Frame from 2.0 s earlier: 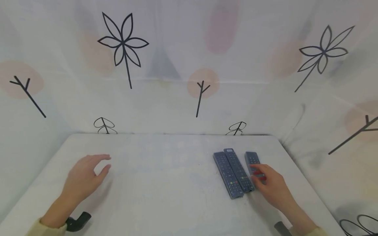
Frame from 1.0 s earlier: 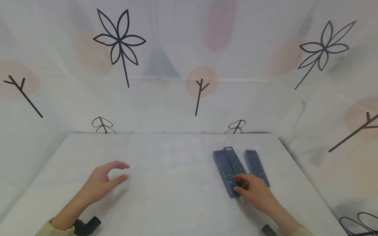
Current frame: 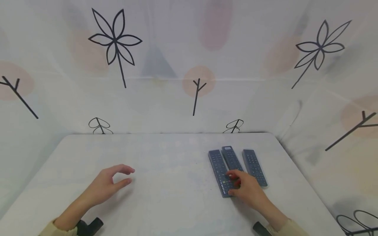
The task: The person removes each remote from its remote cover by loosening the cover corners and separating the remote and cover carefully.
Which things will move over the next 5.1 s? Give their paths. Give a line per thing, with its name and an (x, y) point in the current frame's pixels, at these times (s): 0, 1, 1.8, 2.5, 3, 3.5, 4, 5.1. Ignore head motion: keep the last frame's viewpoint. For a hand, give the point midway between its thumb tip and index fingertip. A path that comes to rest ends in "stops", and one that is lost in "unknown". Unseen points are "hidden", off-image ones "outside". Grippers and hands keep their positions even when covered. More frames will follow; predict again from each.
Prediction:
black remote control: (221, 173) (215, 172) (208, 174) (192, 193) (187, 196) (186, 189) (185, 183) (184, 180)
translucent blue remote cover: (221, 174) (216, 174) (209, 175) (193, 194) (188, 197) (187, 190) (187, 183) (185, 180)
left hand: (137, 176) (154, 174) (160, 173) (169, 174) (171, 177) (170, 176) (168, 174) (167, 172)
right hand: (234, 185) (231, 183) (226, 183) (215, 199) (210, 201) (212, 190) (213, 184) (212, 187)

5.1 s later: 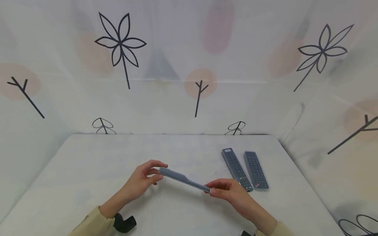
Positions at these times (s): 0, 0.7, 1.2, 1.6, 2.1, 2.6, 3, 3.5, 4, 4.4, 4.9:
black remote control: (185, 180) (189, 179) (186, 179) (184, 177) (182, 177) (184, 174) stops
translucent blue remote cover: (187, 181) (190, 180) (187, 181) (185, 179) (182, 179) (184, 176) (185, 174) stops
left hand: (169, 172) (170, 167) (170, 162) (173, 157) (179, 155) (186, 158) (190, 160) stops
right hand: (213, 188) (212, 188) (207, 191) (203, 189) (193, 190) (192, 184) (193, 178) (196, 165) (195, 158) stops

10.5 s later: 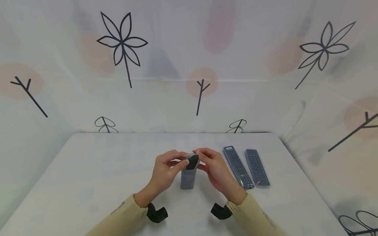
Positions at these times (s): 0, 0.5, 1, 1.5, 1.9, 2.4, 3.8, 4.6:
left hand: (194, 159) (193, 158) (192, 156) (191, 153) (189, 153) (188, 154) (186, 160) (185, 158)

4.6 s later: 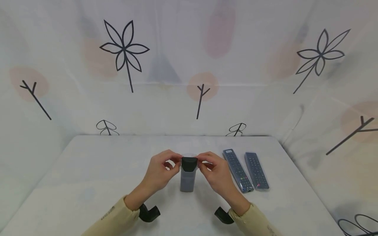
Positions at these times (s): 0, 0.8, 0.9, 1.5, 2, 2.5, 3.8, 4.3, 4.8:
translucent blue remote cover: (188, 177) (189, 181) (189, 182) (188, 183) stops
left hand: (186, 162) (187, 169) (187, 170) (187, 172) (187, 174) (186, 178) (185, 182) stops
right hand: (201, 162) (201, 170) (201, 171) (201, 172) (201, 174) (200, 177) (200, 180) (199, 183) (199, 183)

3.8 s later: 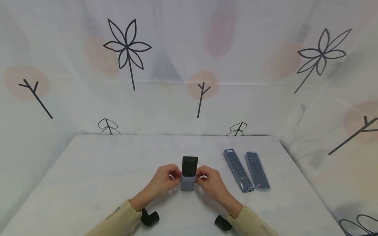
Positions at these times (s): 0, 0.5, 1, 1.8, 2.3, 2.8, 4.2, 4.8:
left hand: (185, 180) (185, 182) (185, 182) (185, 183) (185, 184) (184, 185) (184, 185) (190, 185)

